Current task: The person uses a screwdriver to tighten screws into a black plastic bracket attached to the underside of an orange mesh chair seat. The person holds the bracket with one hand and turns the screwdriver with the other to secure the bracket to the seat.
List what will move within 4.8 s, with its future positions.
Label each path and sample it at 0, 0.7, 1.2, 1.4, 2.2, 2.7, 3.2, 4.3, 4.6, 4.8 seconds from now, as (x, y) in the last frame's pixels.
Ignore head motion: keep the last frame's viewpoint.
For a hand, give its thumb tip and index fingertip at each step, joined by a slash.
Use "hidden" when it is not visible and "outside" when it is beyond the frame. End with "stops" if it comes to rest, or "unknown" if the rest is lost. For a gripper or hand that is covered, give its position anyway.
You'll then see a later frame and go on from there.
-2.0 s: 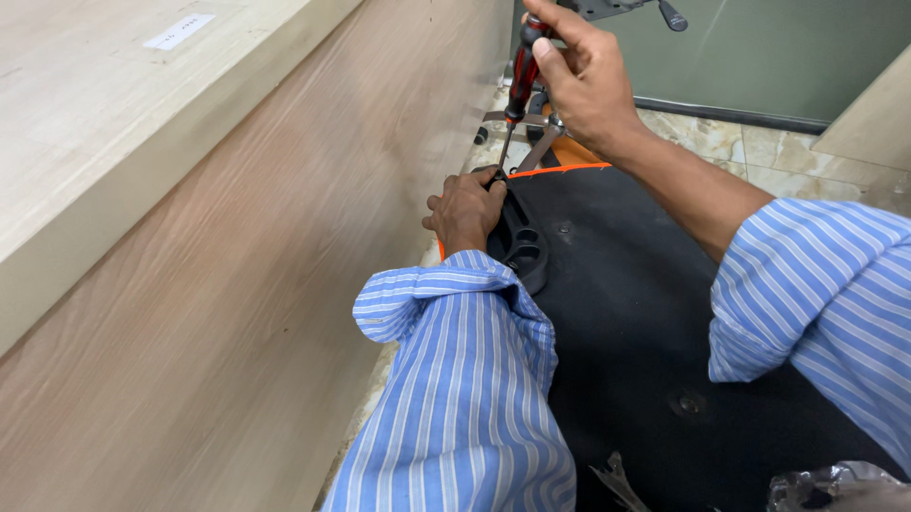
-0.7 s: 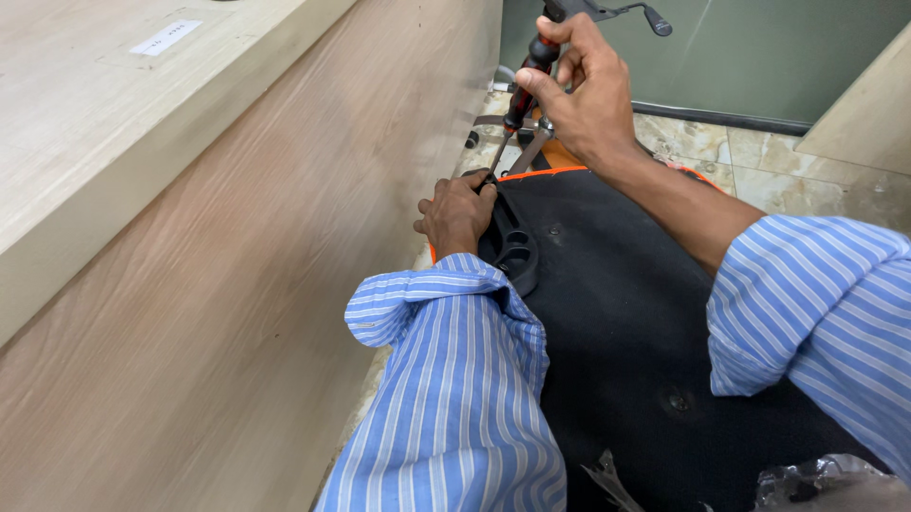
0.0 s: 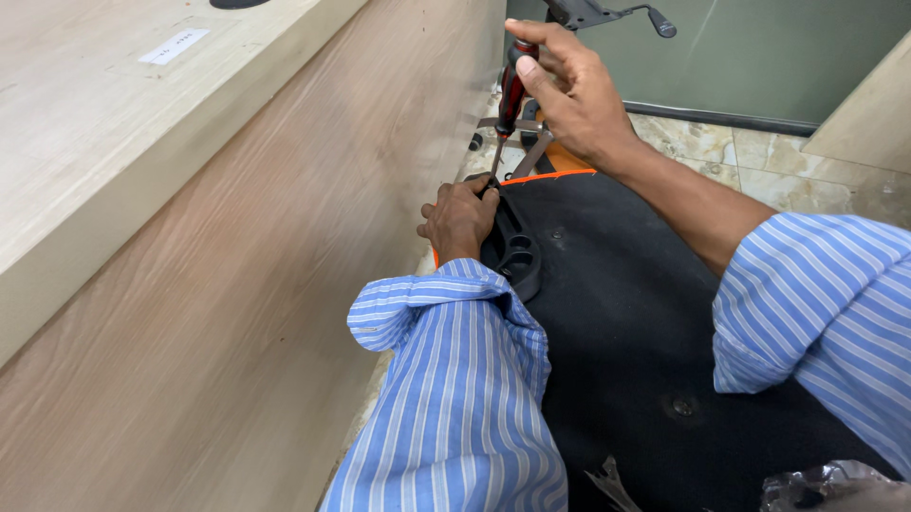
right hand: (523, 71)/(516, 32) (517, 54)/(549, 49) (523, 77)/(550, 43) (520, 83)/(540, 38) (514, 71)/(511, 19) (517, 73)/(536, 27) (506, 84)/(516, 29) (505, 73)/(500, 17) (508, 78)/(516, 25) (504, 77)/(498, 20)

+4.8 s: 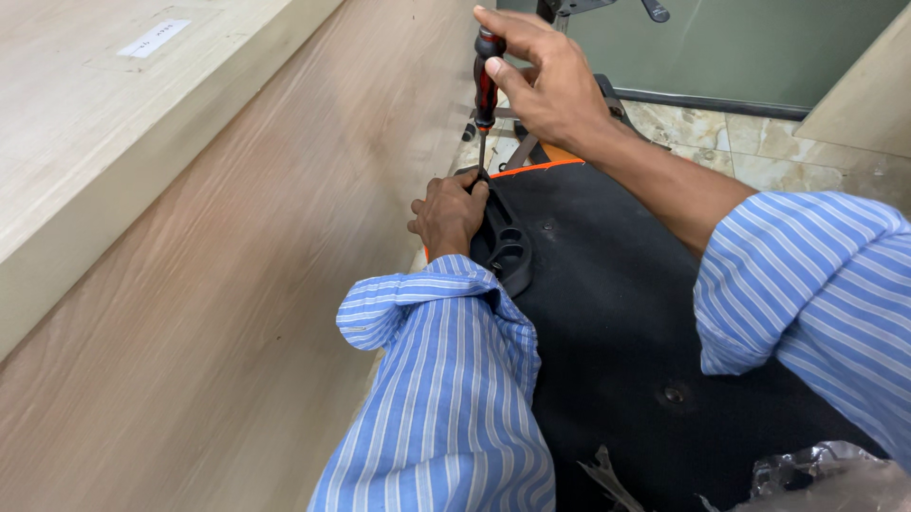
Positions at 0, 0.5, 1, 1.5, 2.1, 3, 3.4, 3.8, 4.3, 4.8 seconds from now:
right hand: (489, 67)/(480, 8) (501, 43)/(497, 18) (502, 83)/(513, 40) (494, 93)/(513, 38) (503, 81)/(508, 27) (480, 95)/(475, 51) (494, 83)/(479, 37) (502, 62)/(505, 38) (506, 68)/(517, 37) (490, 68)/(490, 37)

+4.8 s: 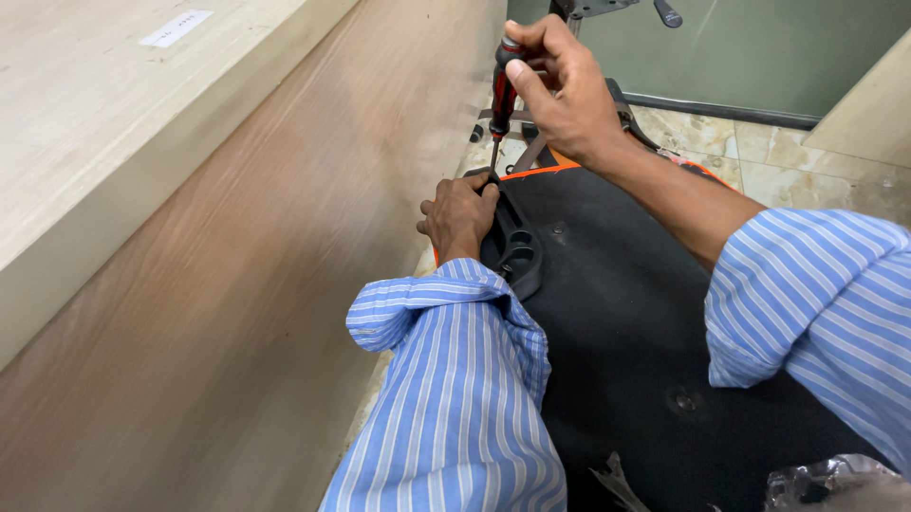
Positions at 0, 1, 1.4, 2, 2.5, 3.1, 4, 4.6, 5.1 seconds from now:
red and black screwdriver: (503, 107) (505, 115) (502, 111) (505, 111) (523, 110) (509, 110) (497, 110) (500, 109) (492, 108)
right hand: (507, 68)/(508, 36) (495, 96)/(514, 43) (508, 70)/(504, 41) (521, 93)/(522, 42) (525, 89)/(542, 31) (506, 79)/(528, 41) (511, 61)/(506, 41) (508, 68)/(515, 41) (509, 63)/(495, 32)

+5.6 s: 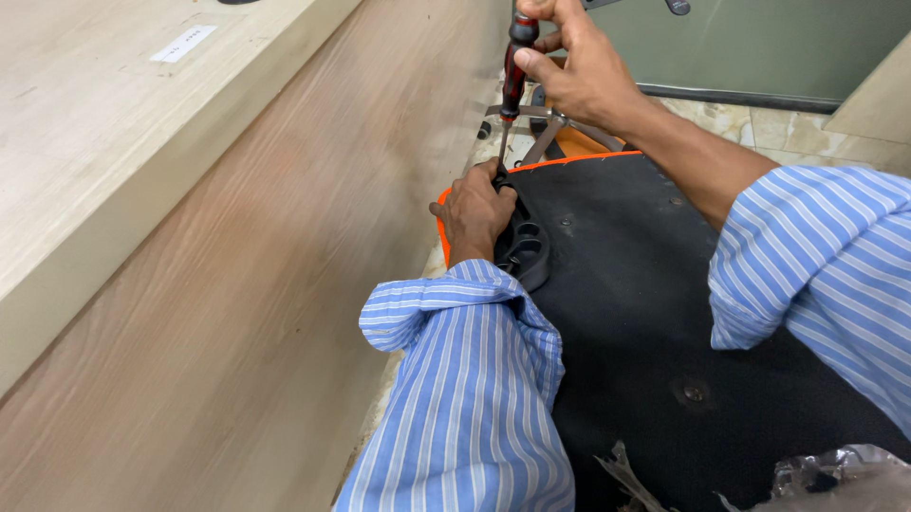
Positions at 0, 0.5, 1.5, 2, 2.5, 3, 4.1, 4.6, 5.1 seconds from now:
right hand: (521, 57)/(527, 11) (514, 66)/(544, 18) (519, 71)/(521, 41) (516, 70)/(544, 38) (526, 68)/(516, 55) (518, 73)/(537, 82) (522, 75)/(515, 65) (503, 77)/(507, 62) (489, 96)/(504, 70)

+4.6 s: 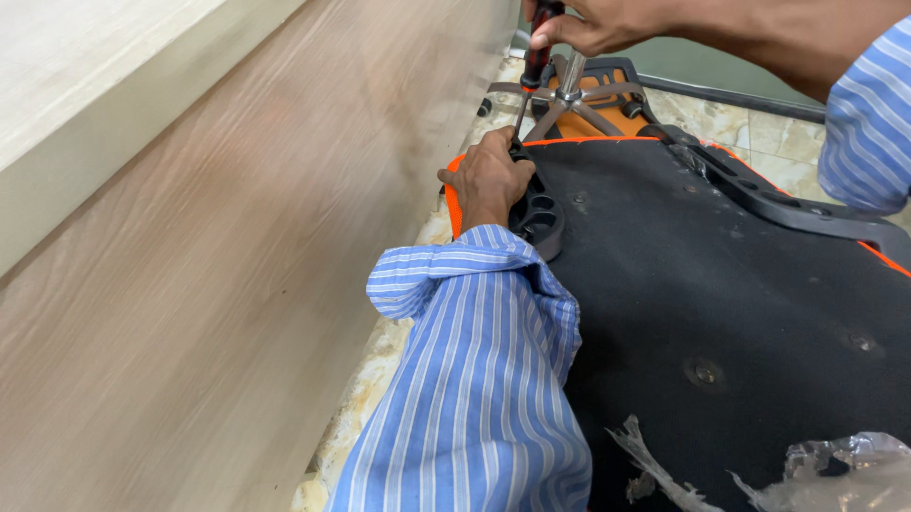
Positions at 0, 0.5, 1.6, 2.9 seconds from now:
red and black screwdriver: (534, 68) (528, 68) hidden (625, 125)
left hand: (528, 170)/(511, 135) (526, 173)/(516, 141) (536, 178)/(520, 151) (516, 221)/(515, 206)
right hand: (529, 41)/(533, 26) (512, 60)/(530, 33) (557, 56)/(573, 77) (664, 94)/(638, 96)

